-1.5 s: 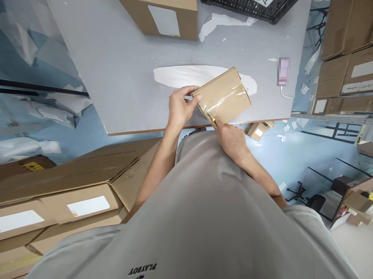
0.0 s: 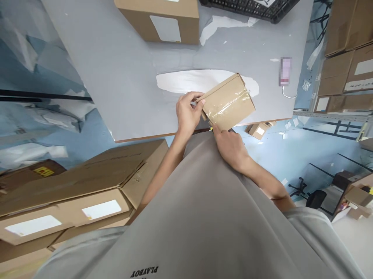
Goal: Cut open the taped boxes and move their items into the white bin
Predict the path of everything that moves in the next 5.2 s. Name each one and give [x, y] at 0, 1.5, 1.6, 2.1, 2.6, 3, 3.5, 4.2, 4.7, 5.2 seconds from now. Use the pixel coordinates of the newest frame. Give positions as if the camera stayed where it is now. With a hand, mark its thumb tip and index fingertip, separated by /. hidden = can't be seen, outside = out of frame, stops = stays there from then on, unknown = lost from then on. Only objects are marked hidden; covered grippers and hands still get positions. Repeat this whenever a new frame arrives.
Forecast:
small taped cardboard box: [228, 103] [224, 104] [224, 104] [224, 103] [223, 104] [210, 107] [213, 106] [216, 109] stops
yellow and black utility knife: [212, 128] [249, 114] [249, 114] [250, 109] [257, 121] [241, 110] [250, 108] [208, 113] [207, 113] [201, 115]
left hand: [208, 98]/[205, 97] [244, 106]/[244, 97] [244, 106]/[244, 97] [246, 106]/[245, 97] [239, 107]/[239, 96] [200, 109]/[197, 95] [196, 115]/[186, 103] [199, 119]/[190, 103] stops
right hand: [219, 137]/[215, 127] [250, 117]/[246, 110] [250, 118]/[246, 110] [252, 116]/[250, 112] [255, 122]/[254, 119] [235, 104]/[237, 107] [241, 100]/[243, 107] [211, 116]/[206, 110] stops

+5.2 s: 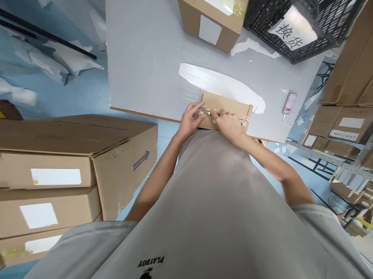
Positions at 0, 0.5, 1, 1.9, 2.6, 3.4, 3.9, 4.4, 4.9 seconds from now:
small taped cardboard box: [226, 113] [223, 113] [210, 111] [237, 108] [239, 108] [240, 108] [240, 110] [239, 109] [237, 108]
yellow and black utility knife: [211, 114] [252, 123] [255, 118] [266, 106] [228, 119] [226, 119] [225, 125] [244, 125] [260, 125]
left hand: [207, 116]/[205, 102] [206, 114]/[200, 102] [191, 107]/[181, 97] [218, 106]/[215, 95] [222, 101]/[221, 94] [223, 100]/[223, 93] [222, 101]/[221, 94] [223, 97]/[219, 92] [225, 108]/[219, 92]
right hand: [220, 118]/[214, 111] [263, 129]/[254, 123] [247, 121]/[248, 123] [258, 107]/[259, 108] [228, 123]/[225, 119] [226, 124]/[225, 122] [226, 131]/[227, 129] unknown

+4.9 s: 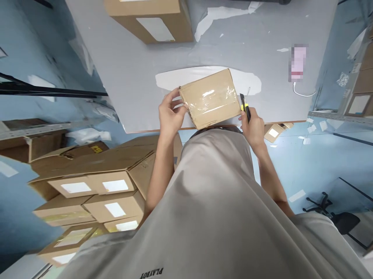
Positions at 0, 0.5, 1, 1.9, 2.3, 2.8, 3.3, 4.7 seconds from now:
yellow and black utility knife: [246, 109] [259, 99] [251, 96] [246, 101] [254, 126] [250, 99] [251, 108] [268, 96]
left hand: [191, 104]/[181, 88] [236, 98]/[232, 90] [236, 99]/[231, 91] [235, 99]/[232, 93] [235, 100]/[232, 91] [232, 103]/[231, 96] [234, 105]/[231, 97] [233, 105]/[226, 97]
right hand: [243, 110]/[241, 111] [242, 107]/[237, 101] [239, 105]/[236, 94] [241, 114]/[241, 101] [252, 131]/[250, 127] [237, 107]/[238, 92] [242, 116]/[243, 106] [240, 105]/[240, 95]

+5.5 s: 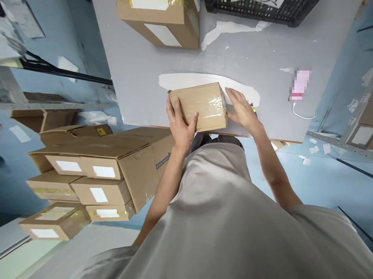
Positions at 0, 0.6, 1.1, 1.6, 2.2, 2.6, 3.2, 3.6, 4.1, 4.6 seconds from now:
small taped cardboard box: [198, 109] [197, 110] [197, 106] [198, 105] [202, 109] [201, 111] [200, 111] [200, 113] [200, 116] [202, 118]
yellow and black utility knife: [253, 108] [253, 108] [253, 108] [253, 108] [253, 108] [253, 108] [238, 118] [228, 125] [227, 122] [230, 125]
left hand: [196, 114]/[177, 95] [196, 115]/[177, 97] [194, 112]/[175, 95] [196, 111]/[177, 94] [223, 91]/[226, 76] [219, 95]/[225, 86] [220, 94]/[224, 87] [221, 95]/[225, 88] [221, 100]/[227, 94] [228, 99]/[228, 94]
right hand: [227, 109]/[222, 89] [223, 107]/[216, 84] [224, 101]/[213, 79] unknown

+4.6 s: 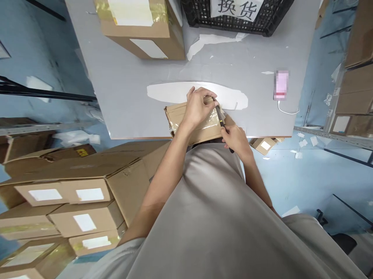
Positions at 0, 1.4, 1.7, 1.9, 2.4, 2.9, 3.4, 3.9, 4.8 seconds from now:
small taped cardboard box: [196, 122] [186, 120] [180, 112] [176, 115] [173, 116] [168, 111] [164, 114] [157, 114] [153, 113]
yellow and black utility knife: [223, 126] [249, 119] stops
pink card with colorful picture: hidden [205, 102] [205, 102] [205, 102] [205, 102] [205, 102] [205, 102] [205, 103] [180, 105]
left hand: [218, 102]/[218, 98] [143, 122]/[147, 122] [137, 112]/[144, 115] [115, 109]/[128, 110] [121, 118]/[118, 113] [131, 141]/[135, 141] [120, 136]/[110, 124] [137, 125]/[134, 112] [161, 117]/[171, 110]
right hand: [217, 127]/[215, 130] [201, 114]/[202, 115] [192, 114]/[193, 116] [185, 112]/[189, 113] [167, 109]/[179, 96] [159, 80]/[171, 86] [203, 98]/[208, 93] [209, 113]/[215, 106] [188, 116]/[194, 117]

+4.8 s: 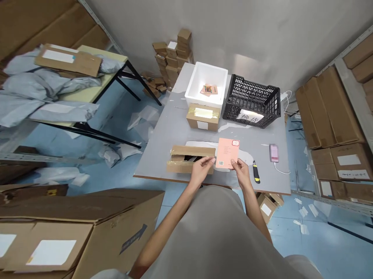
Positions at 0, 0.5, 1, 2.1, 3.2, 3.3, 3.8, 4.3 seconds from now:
pink card with colorful picture: [227, 154] [216, 151] [215, 153] [215, 156] [221, 156] [226, 156] [229, 159] [222, 157]
left hand: [216, 159]/[215, 157] [214, 158]/[214, 158] [215, 164]/[215, 158] [209, 160]/[209, 161] [215, 165]/[215, 164] [219, 167]/[219, 166] [218, 161]/[218, 161] [218, 164]/[217, 162]
right hand: [231, 160]/[229, 163] [223, 159]/[224, 155] [219, 159]/[218, 158] [221, 159]/[227, 151] [228, 162]/[227, 157] [224, 164]/[223, 158] [235, 163]/[231, 165] [230, 165]/[229, 156]

